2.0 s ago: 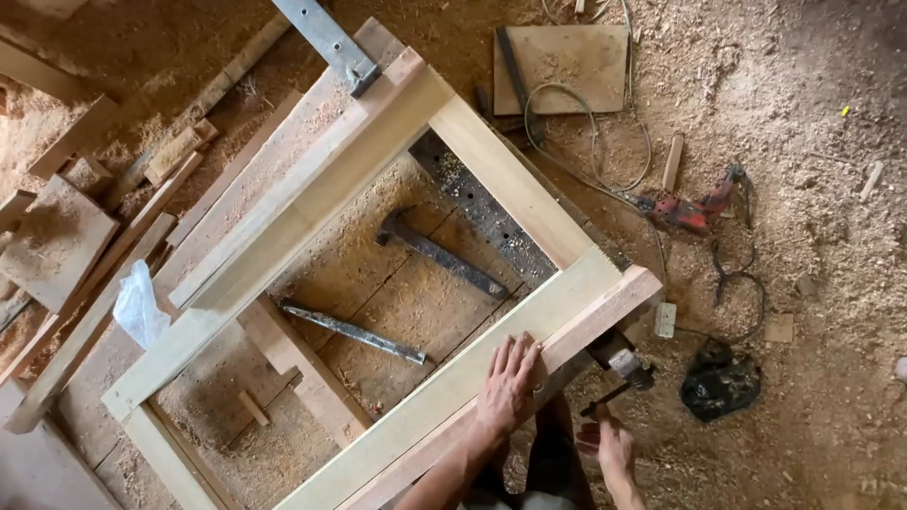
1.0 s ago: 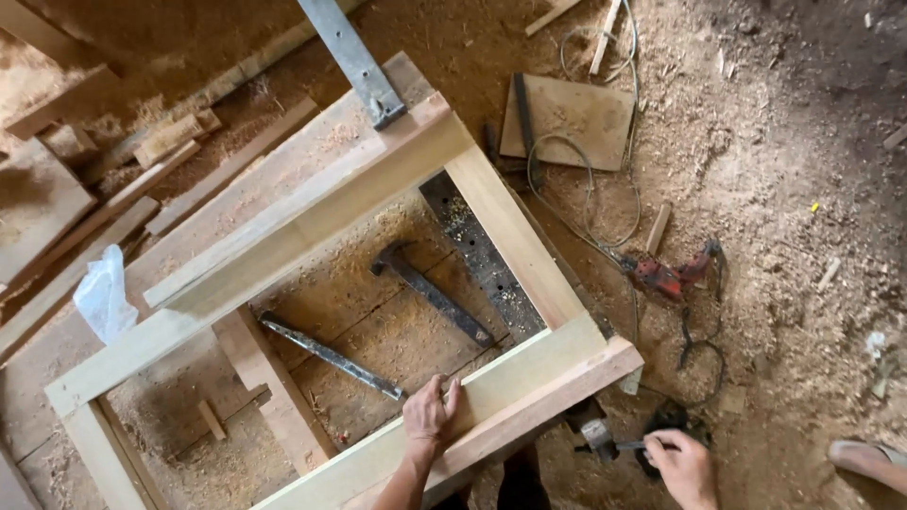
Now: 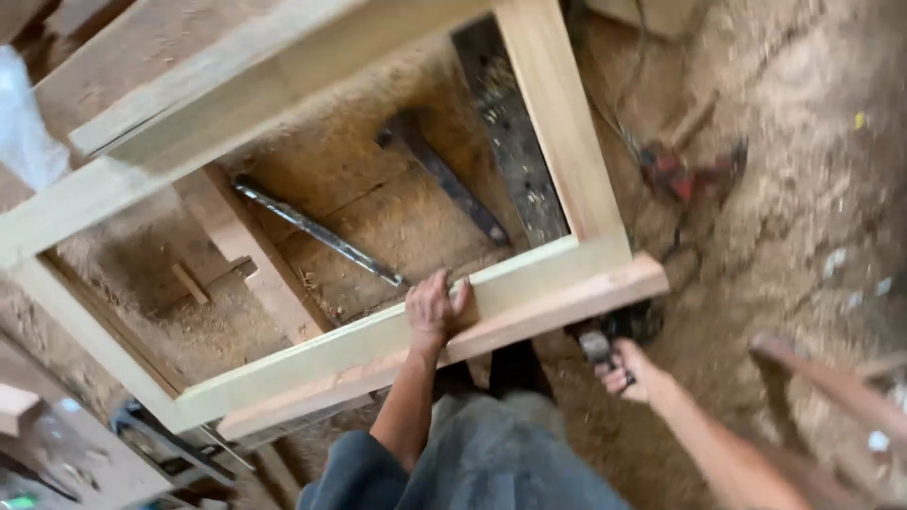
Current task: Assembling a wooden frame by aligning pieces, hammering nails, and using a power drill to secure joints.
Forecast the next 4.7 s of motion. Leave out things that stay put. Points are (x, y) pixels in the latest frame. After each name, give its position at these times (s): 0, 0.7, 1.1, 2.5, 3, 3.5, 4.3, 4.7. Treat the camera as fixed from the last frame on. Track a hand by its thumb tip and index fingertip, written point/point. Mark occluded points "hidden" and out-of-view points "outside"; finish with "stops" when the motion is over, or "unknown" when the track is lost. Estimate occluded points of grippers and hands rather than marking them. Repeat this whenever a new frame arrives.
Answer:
dark metal claw hammer: (439, 173) (439, 173) (439, 173) (439, 173) (439, 173) (439, 173) (441, 192) (576, 147)
metal clamp screw with crank handle: (607, 357) (599, 355) hidden hidden (581, 347) (583, 352) (588, 355) (591, 357)

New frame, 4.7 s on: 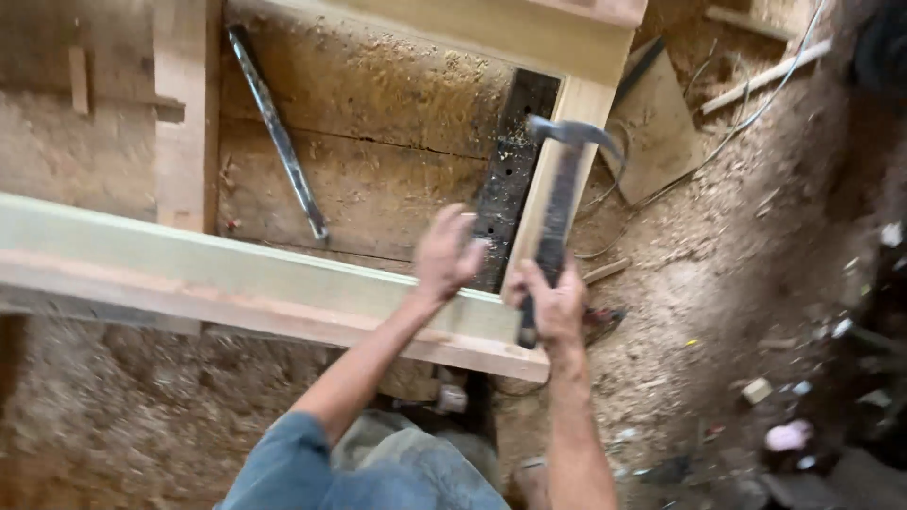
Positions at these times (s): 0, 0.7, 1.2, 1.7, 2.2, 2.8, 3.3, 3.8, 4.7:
dark metal claw hammer: (558, 213) (664, 70) (673, 72) (654, 120) (638, 194) (593, 173) (650, 311) (533, 359) (556, 360)
left hand: (480, 243)/(469, 214) (570, 234)/(560, 181) (573, 236)/(561, 181) (577, 231)/(568, 180) (572, 231)/(565, 176) (581, 223)/(573, 174) (569, 223)/(566, 178) (562, 223)/(556, 180) (560, 222)/(561, 181)
right hand: (521, 260)/(535, 256) (613, 149)/(658, 127) (612, 150)/(635, 146) (637, 161)/(639, 165) (653, 198)/(639, 206) (638, 185)/(624, 195) (673, 312)/(669, 315) (584, 385)/(592, 357) (612, 382)/(623, 356)

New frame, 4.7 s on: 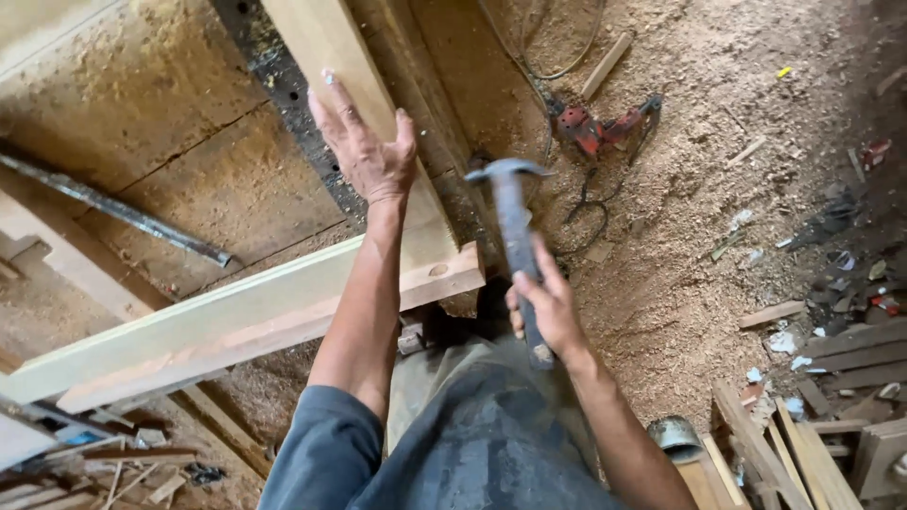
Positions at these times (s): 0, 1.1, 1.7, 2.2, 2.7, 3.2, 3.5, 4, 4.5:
dark metal claw hammer: (519, 244) (579, 148) outside (236, 135) (252, 160) stops
metal clamp screw with crank handle: (411, 340) (411, 340) (411, 340) (411, 340) (426, 337) (426, 331) (378, 354) (404, 342) (408, 357)
left hand: (395, 112)/(328, 80) (394, 117)/(322, 77) (403, 124)/(317, 86) (340, 372)/(339, 363) (398, 319)/(408, 313) (373, 332)/(369, 325) (357, 344)/(347, 335) (383, 311)/(374, 310) (366, 404)/(368, 390)
right hand: (524, 273)/(540, 228) (561, 179)/(589, 136) (332, 36)/outside (231, 212)/(196, 164) (434, 366)/(453, 326) (432, 346)/(465, 330) (365, 384)/(403, 359) (384, 369)/(423, 345) (582, 330)/(589, 325)

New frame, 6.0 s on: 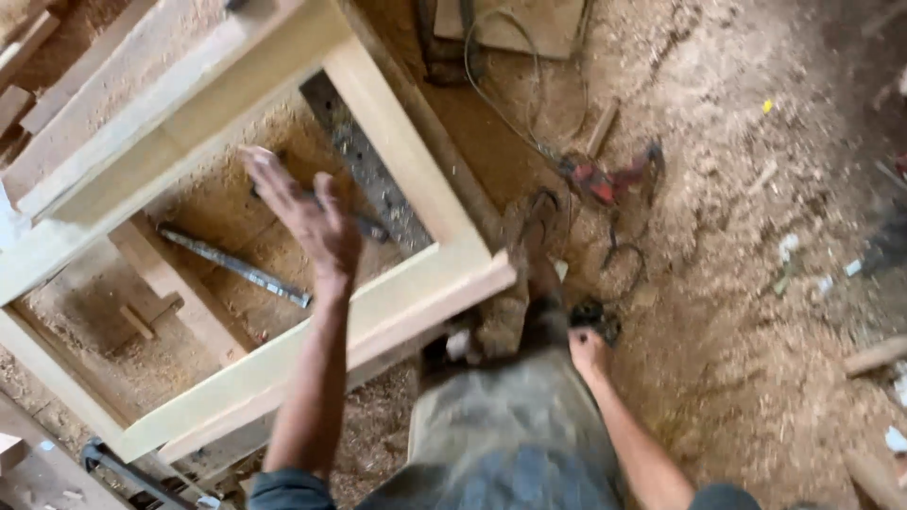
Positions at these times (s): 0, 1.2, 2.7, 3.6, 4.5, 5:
red corded power drill: (607, 180) (607, 142) (497, 363) (416, 331) (405, 314) (415, 307)
left hand: (328, 166)/(263, 140) (351, 173)/(338, 169) (539, 341)/(518, 326) (425, 313)/(424, 304) (429, 297)/(428, 286) (420, 288)/(422, 286)
right hand: (570, 328)/(574, 330) (581, 175)/(594, 157) (595, 371)/(588, 332) (512, 329)/(514, 314) (481, 328)/(484, 298) (496, 298)/(496, 267)

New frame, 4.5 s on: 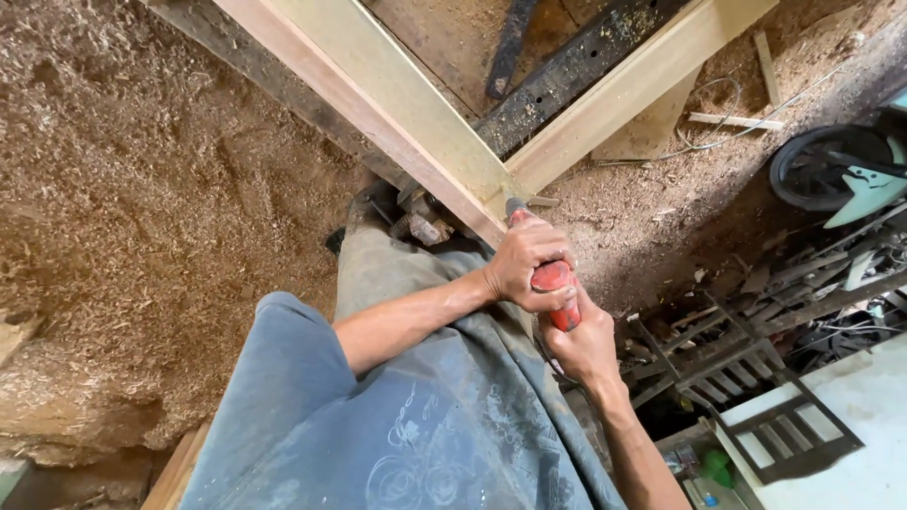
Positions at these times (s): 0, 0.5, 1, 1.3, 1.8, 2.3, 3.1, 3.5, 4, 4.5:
red corded power drill: (548, 269) (544, 260) (550, 271) (566, 302) (569, 299) (560, 293) (553, 273) (611, 317) outside outside
left hand: (579, 294)/(568, 272) (568, 270)/(558, 259) (570, 293)/(559, 281) (590, 328)/(579, 309) (593, 325)/(581, 309) (589, 316)/(577, 295) (578, 294)/(566, 280) (647, 339)/(622, 313) outside outside
right hand: (535, 317)/(549, 302) (537, 299)/(553, 283) (557, 318)/(570, 304) (569, 346)/(581, 321) (569, 345)/(580, 325) (556, 334)/(575, 297) (566, 315)/(579, 300) (610, 353)/(614, 331) outside outside

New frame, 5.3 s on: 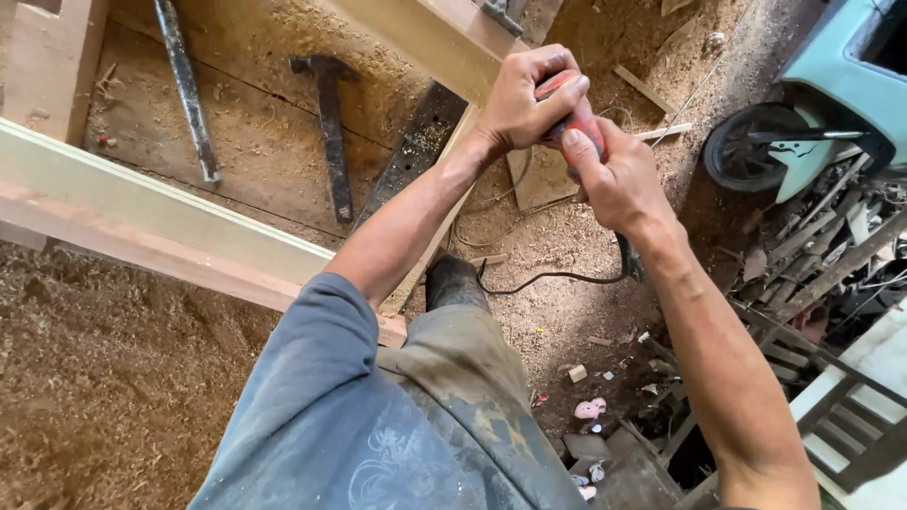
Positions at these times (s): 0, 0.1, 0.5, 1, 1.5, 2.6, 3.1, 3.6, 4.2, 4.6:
red corded power drill: (570, 113) (566, 106) (560, 118) (630, 115) (629, 122) (605, 125) (587, 131) (682, 124) (520, 364) (433, 427)
left hand: (582, 79)/(573, 92) (578, 80)/(569, 91) (565, 83)/(565, 91) (642, 73)/(630, 96) (644, 79)/(626, 103) (612, 95)/(605, 107) (575, 86)/(582, 98) (682, 85)/(671, 97) (565, 422)/(564, 394) outside/(457, 484)
right hand: (573, 129)/(565, 152) (569, 128)/(562, 150) (556, 140)/(556, 134) (628, 138)/(611, 159) (629, 137)/(615, 166) (606, 142)/(602, 166) (597, 152)/(589, 149) (706, 157)/(666, 146) (521, 318)/(493, 320) (447, 387)/(432, 402)

